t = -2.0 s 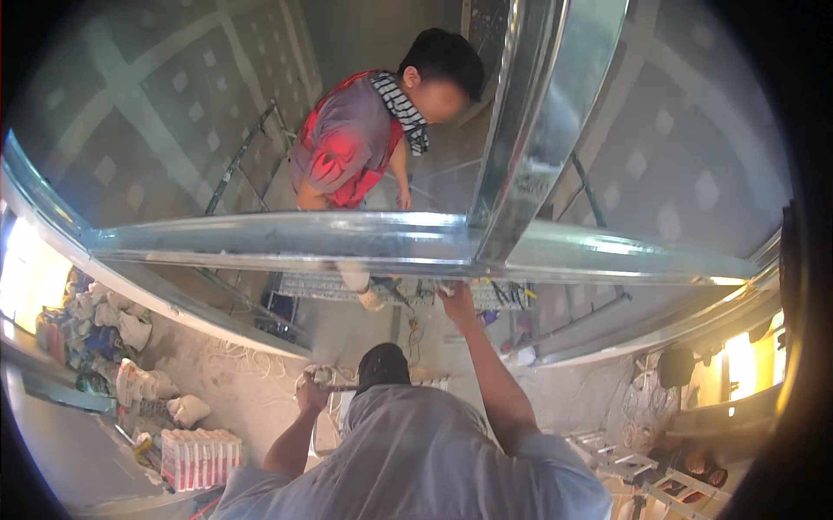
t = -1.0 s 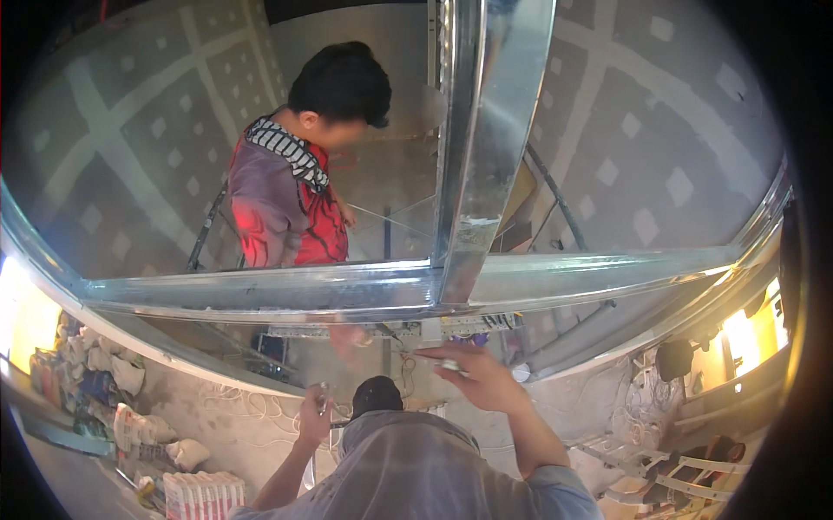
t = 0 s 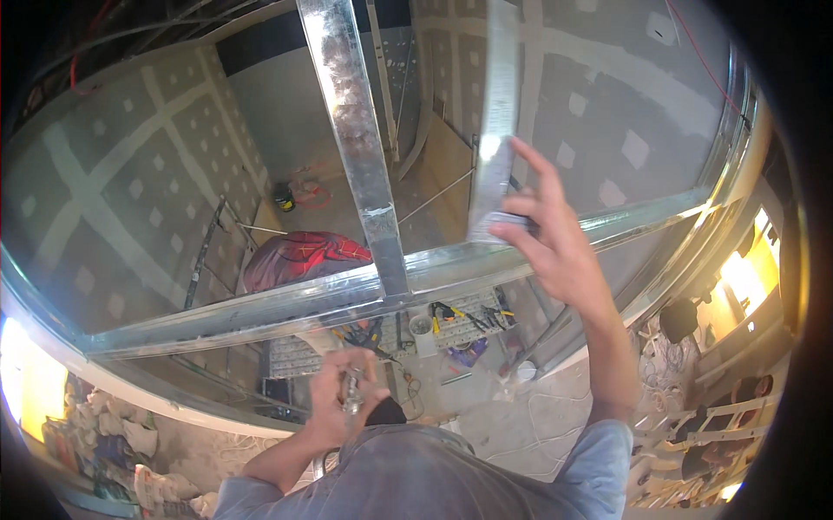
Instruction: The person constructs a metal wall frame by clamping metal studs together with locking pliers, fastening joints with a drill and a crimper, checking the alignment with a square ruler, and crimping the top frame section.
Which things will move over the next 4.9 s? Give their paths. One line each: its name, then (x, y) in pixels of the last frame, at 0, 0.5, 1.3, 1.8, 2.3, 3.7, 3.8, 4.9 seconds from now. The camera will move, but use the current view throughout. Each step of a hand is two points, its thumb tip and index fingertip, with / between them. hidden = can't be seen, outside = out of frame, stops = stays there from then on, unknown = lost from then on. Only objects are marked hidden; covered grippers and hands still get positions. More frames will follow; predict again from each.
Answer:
locking C-clamp pliers: (351, 394) (254, 242) (267, 200) (265, 114) (273, 120) (272, 122) (270, 120) (265, 120)
steel square ruler: (496, 136) (405, 175) (401, 179) (399, 169) (403, 172) (396, 174) stops
left hand: (387, 392)/(362, 353) (318, 256)/(286, 219) (344, 193)/(310, 153) (355, 140)/(317, 99) (351, 138)/(313, 96) stops
right hand: (507, 225)/(518, 151) (431, 280)/(437, 261) (414, 242)/(420, 237) (412, 233)/(435, 231) (411, 235)/(427, 236) (410, 237)/(415, 234) (409, 237)/(417, 235) (407, 240)/(422, 237)

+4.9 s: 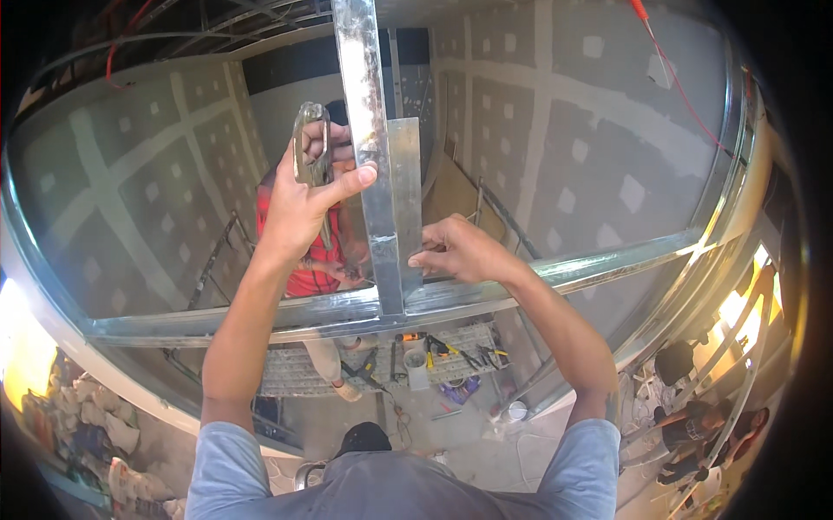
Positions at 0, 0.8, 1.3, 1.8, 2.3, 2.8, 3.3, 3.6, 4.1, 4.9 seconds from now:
locking C-clamp pliers: (311, 146) (305, 159) (268, 125) (349, 302) (399, 391) (380, 357) (377, 371) (366, 432) (355, 435) (370, 359)
steel square ruler: (407, 208) (413, 206) (420, 202) (439, 192) (440, 189) (456, 177) (459, 141) (455, 134) (449, 122) (444, 137)
left hand: (376, 171)/(345, 134) (352, 180)/(331, 145) (298, 140)/(289, 141) (339, 399)/(346, 372) (401, 388)/(394, 349) (386, 364)/(374, 325) (385, 375)/(382, 352) (359, 440)/(359, 437) (344, 445)/(344, 443) (398, 359)/(394, 356)
right hand: (414, 262)/(427, 261) (411, 265)/(428, 265) (417, 265)/(439, 265) (424, 261)/(444, 261) (423, 257)/(439, 259) (452, 241)/(457, 226) (445, 247)/(455, 247) (440, 250)/(451, 254) (429, 254)/(440, 257) (426, 248)/(435, 250)

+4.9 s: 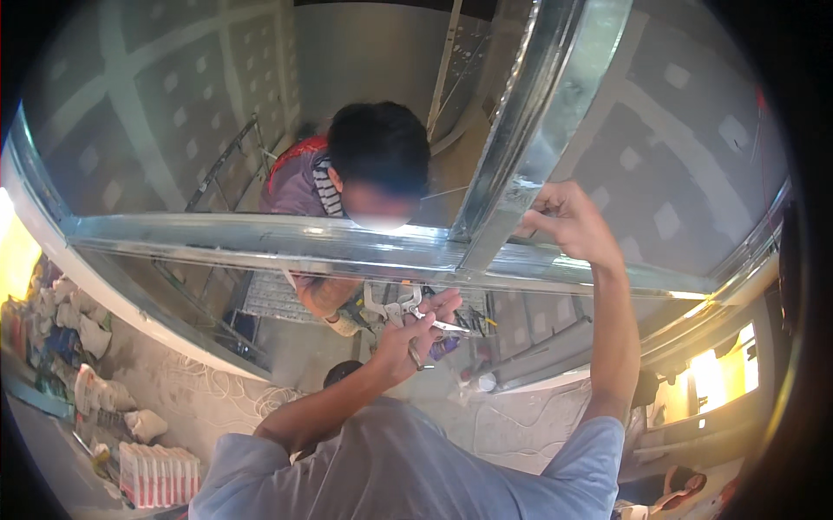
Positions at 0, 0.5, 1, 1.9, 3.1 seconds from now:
locking C-clamp pliers: (406, 315) (394, 360) (321, 49) hidden hidden
steel square ruler: (573, 110) (536, 160) (532, 152) (534, 155) (547, 141)
left hand: (436, 321)/(434, 317) (376, 413)/(395, 351) (309, 91)/(313, 74) unknown

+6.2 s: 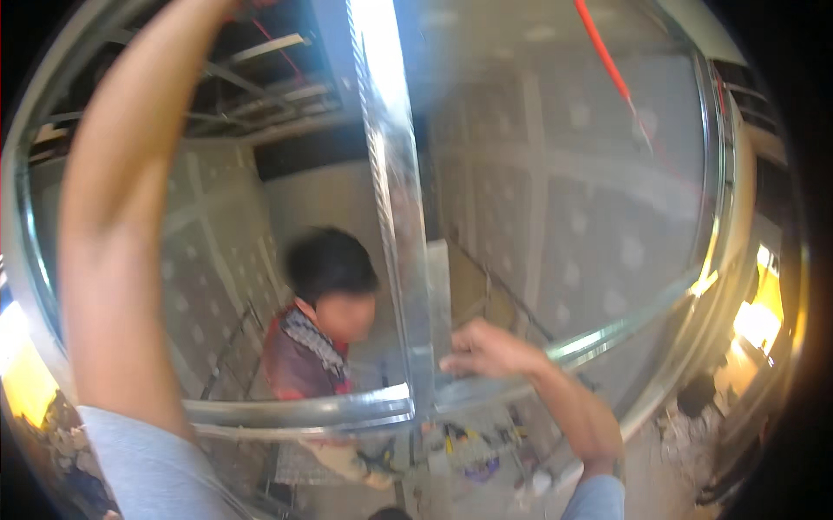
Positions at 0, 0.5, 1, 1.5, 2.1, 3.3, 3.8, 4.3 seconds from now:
steel square ruler: (440, 309) (440, 300) (438, 285) (435, 281) (435, 280) (448, 292) (494, 211) (578, 256)
right hand: (442, 366)/(467, 363) (440, 357)/(457, 359) (440, 345)/(458, 348) (439, 339)/(460, 342) (440, 340)/(461, 341) (448, 346)/(470, 346) (486, 234)/(489, 239) (569, 269)/(565, 265)

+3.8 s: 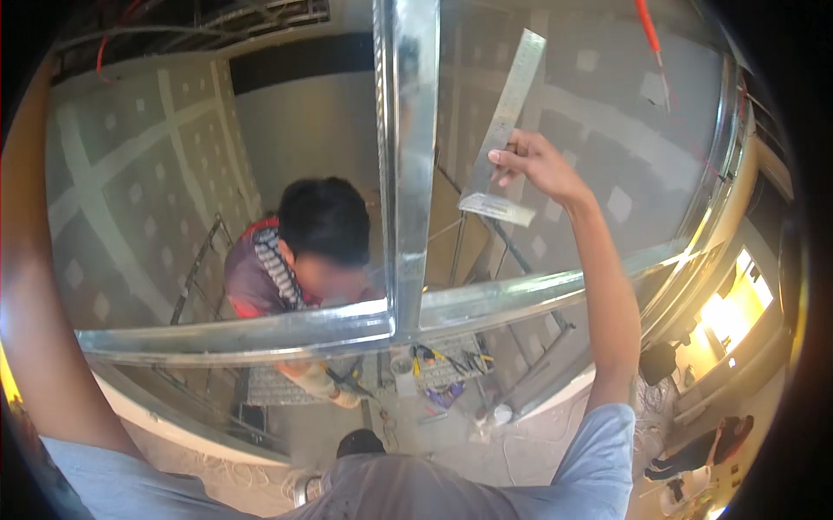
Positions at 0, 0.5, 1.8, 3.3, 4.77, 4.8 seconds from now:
steel square ruler: (504, 130) (589, 201) (409, 373) hidden hidden hidden
right hand: (492, 154)/(493, 160) (577, 211)/(572, 206) (413, 373)/(411, 372) (392, 370)/(384, 371) (369, 407)/(366, 407) (370, 408)/(367, 409)

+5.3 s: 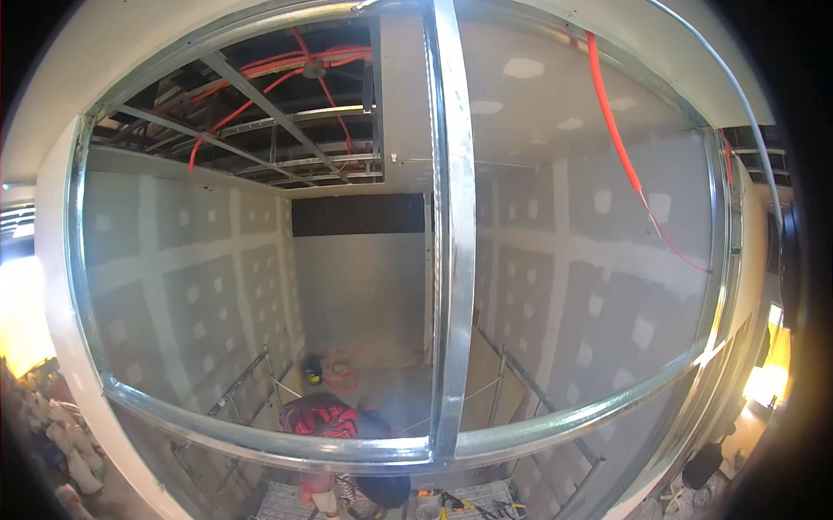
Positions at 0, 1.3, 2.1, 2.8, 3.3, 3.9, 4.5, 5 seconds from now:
left hand: outside outside outside outside outside outside outside (403, 490)/(424, 489)
right hand: outside outside/(422, 519) outside (393, 509)/(405, 496) (387, 512)/(397, 494) outside outside outside

